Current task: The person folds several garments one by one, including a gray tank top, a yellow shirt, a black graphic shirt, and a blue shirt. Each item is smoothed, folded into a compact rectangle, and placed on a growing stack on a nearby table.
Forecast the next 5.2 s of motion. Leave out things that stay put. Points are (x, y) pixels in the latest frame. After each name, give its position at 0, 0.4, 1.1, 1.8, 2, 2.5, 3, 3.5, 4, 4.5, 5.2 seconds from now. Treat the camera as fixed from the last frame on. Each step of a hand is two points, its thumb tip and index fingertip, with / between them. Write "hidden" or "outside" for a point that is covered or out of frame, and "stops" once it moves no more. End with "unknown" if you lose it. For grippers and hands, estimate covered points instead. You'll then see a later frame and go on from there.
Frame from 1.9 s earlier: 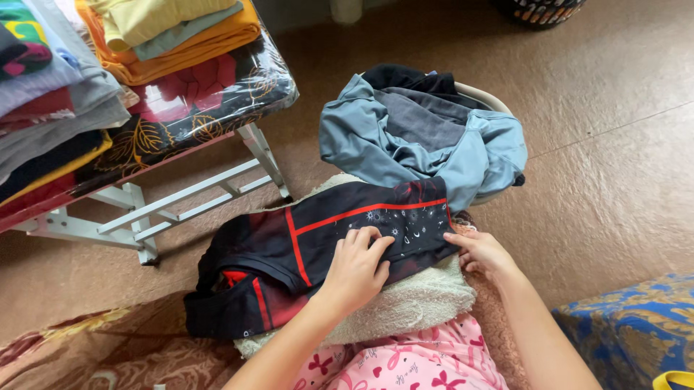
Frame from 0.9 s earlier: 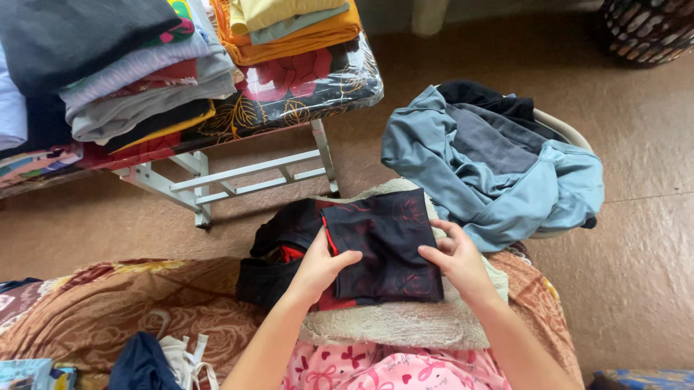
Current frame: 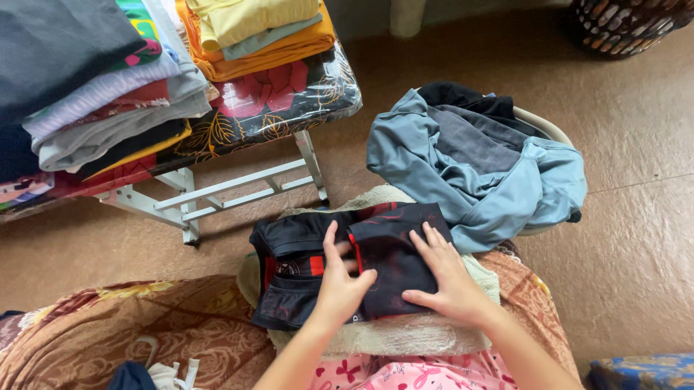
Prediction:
black and red graphic tank top: (358, 263) (374, 263) (290, 282) (313, 268) (329, 274) (315, 214) outside (277, 6) outside stops
light blue shirt: (477, 190) (477, 190) (477, 190) (477, 190) (477, 190) (477, 190) (477, 190) (477, 190) (477, 190) (479, 176) (343, 230)
left hand: (372, 272)/(338, 223) (380, 283)/(389, 261) (257, 269)/(246, 263) (306, 266)/(281, 232) (276, 259)/(297, 240) (277, 234)/(286, 157) outside (239, 45)/outside (452, 168)/(458, 119) (461, 237)/(446, 174) (275, 163)/(289, 167)
right hand: (410, 292)/(417, 235) (470, 249)/(454, 240) (301, 290)/(297, 242) (337, 262)/(334, 245) (349, 266)/(319, 244) (421, 211)/(416, 172) outside (336, 14)/outside (499, 111)/(500, 97) (497, 169)/(491, 180) (458, 262)/(424, 203)

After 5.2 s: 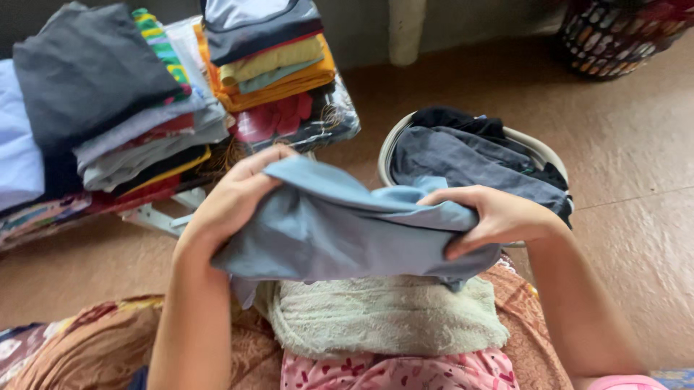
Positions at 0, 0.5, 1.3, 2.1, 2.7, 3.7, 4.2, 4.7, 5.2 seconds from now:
light blue shirt: (347, 230) (359, 275) (424, 216) (366, 271) (361, 269) (367, 272) (322, 194) (363, 253) (379, 185)
left hand: (289, 174)/(300, 178) (310, 292)/(318, 283) (285, 230)/(303, 213) (293, 296)/(276, 269) (270, 266)/(266, 264) (307, 274)/(285, 232) (170, 141)/(162, 134) (315, 315)/(292, 244) (294, 191)/(283, 176)
right hand: (447, 254)/(416, 205) (427, 300)/(410, 260) (556, 126)/(569, 108) (415, 253)/(406, 239) (448, 230)/(447, 214) (443, 226)/(432, 202) (481, 140)/(491, 128) (470, 238)/(459, 220) (485, 177)/(477, 155)

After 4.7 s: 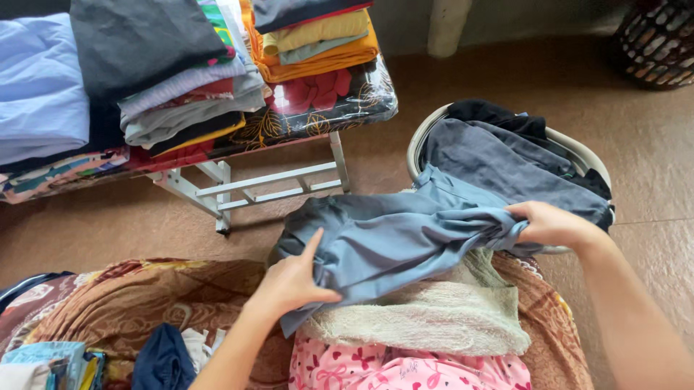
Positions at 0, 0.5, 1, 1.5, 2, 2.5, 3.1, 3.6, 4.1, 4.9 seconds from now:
light blue shirt: (396, 241) (432, 169) (439, 202) (380, 224) (391, 228) (391, 247) (375, 233) (381, 246) (386, 248) (379, 241)
left hand: (335, 299)/(319, 226) (327, 173)/(319, 157) (254, 229)/(260, 228) (248, 248)/(253, 222) (266, 284)/(265, 250) (281, 320)/(286, 316) (271, 265)/(285, 262) (237, 308)/(261, 302) (268, 282)/(278, 277) (429, 220)/(419, 208)
right hand: (500, 241)/(490, 221) (525, 179)/(519, 156) (661, 137)/(640, 138) (412, 194)/(410, 185) (401, 215)/(412, 221) (452, 293)/(430, 287) (416, 219)/(411, 190) (457, 231)/(449, 222) (428, 224)/(418, 214) (457, 223)/(448, 215)

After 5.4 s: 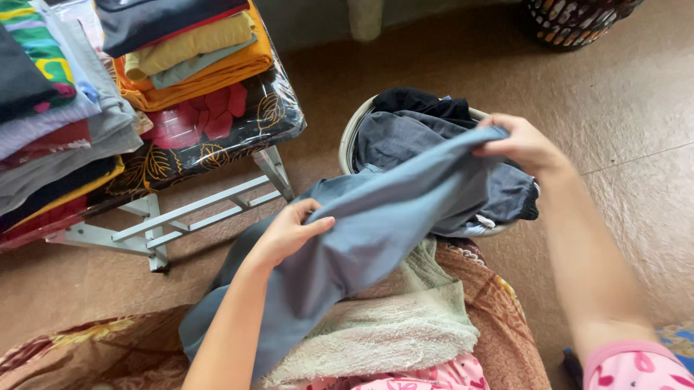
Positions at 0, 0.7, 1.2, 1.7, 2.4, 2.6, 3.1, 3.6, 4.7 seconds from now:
light blue shirt: (347, 238) (347, 238) (347, 238) (331, 233) (342, 254) (335, 259) (330, 256) (325, 263) (331, 265)
left hand: (335, 225)/(326, 217) (331, 233)/(314, 219) (326, 218)/(306, 205) (392, 237)/(388, 230) (321, 277)/(316, 254) (204, 287)/(189, 280) (187, 350)/(185, 343) (193, 307)/(207, 289) (194, 353)/(202, 335)
right hand: (476, 153)/(474, 135) (448, 199)/(453, 202) (465, 195)/(468, 195) (517, 99)/(511, 98) (384, 210)/(382, 186) (306, 253)/(300, 241) (293, 300)/(288, 291) (250, 290)/(231, 265) (302, 274)/(298, 267)

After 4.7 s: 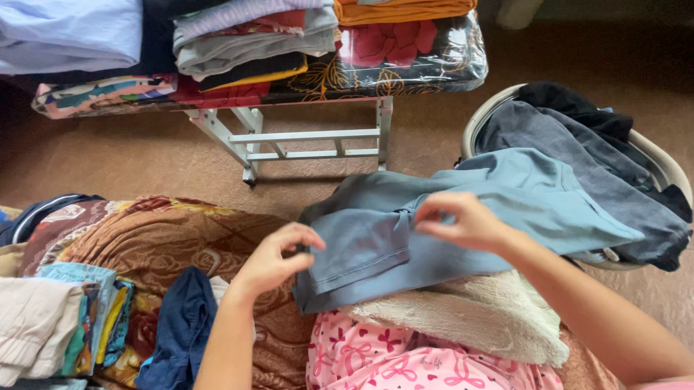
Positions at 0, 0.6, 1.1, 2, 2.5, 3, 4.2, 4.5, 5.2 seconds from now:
light blue shirt: (455, 233) (449, 230) (448, 238) (475, 223) (446, 220) (440, 217) (444, 224) (453, 249) (451, 228)
left hand: (309, 261)/(319, 250) (403, 192)/(398, 177) (519, 158)/(511, 160) (474, 193)/(461, 180) (333, 156)/(335, 134) (316, 155)/(318, 130) (345, 248)/(378, 227) (340, 282)/(376, 255) (303, 135)/(317, 115)
right hand: (421, 231)/(419, 224) (509, 172)/(498, 149) (546, 209)/(552, 202) (587, 168)/(575, 153) (583, 160)/(577, 145) (614, 159)/(618, 157) (574, 222)/(578, 219) (630, 266)/(625, 261) (656, 168)/(666, 167)

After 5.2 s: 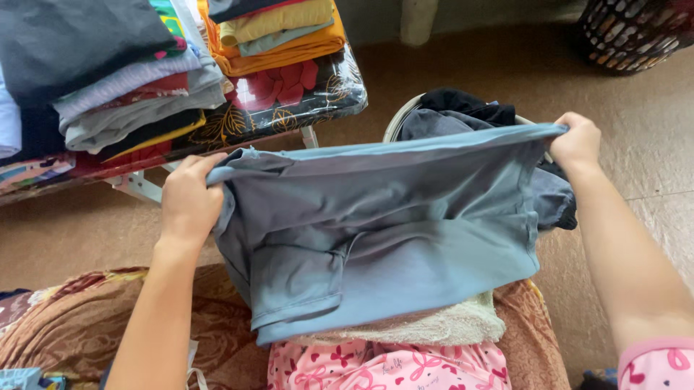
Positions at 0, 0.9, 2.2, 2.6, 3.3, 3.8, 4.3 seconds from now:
light blue shirt: (385, 227) (380, 249) (392, 239) (378, 242) (382, 244) (396, 246) (356, 254)
left hand: (216, 175)/(226, 153) (227, 333)/(238, 305) (248, 247)/(250, 246) (214, 230)/(201, 232) (354, 243)/(342, 211) (439, 290)/(440, 247) (334, 217)/(350, 216)
right hand: (549, 134)/(555, 132) (324, 316)/(319, 294) (339, 245)/(345, 245) (339, 253)/(346, 251) (471, 205)/(481, 201) (532, 221)/(531, 223) (382, 249)/(375, 227)

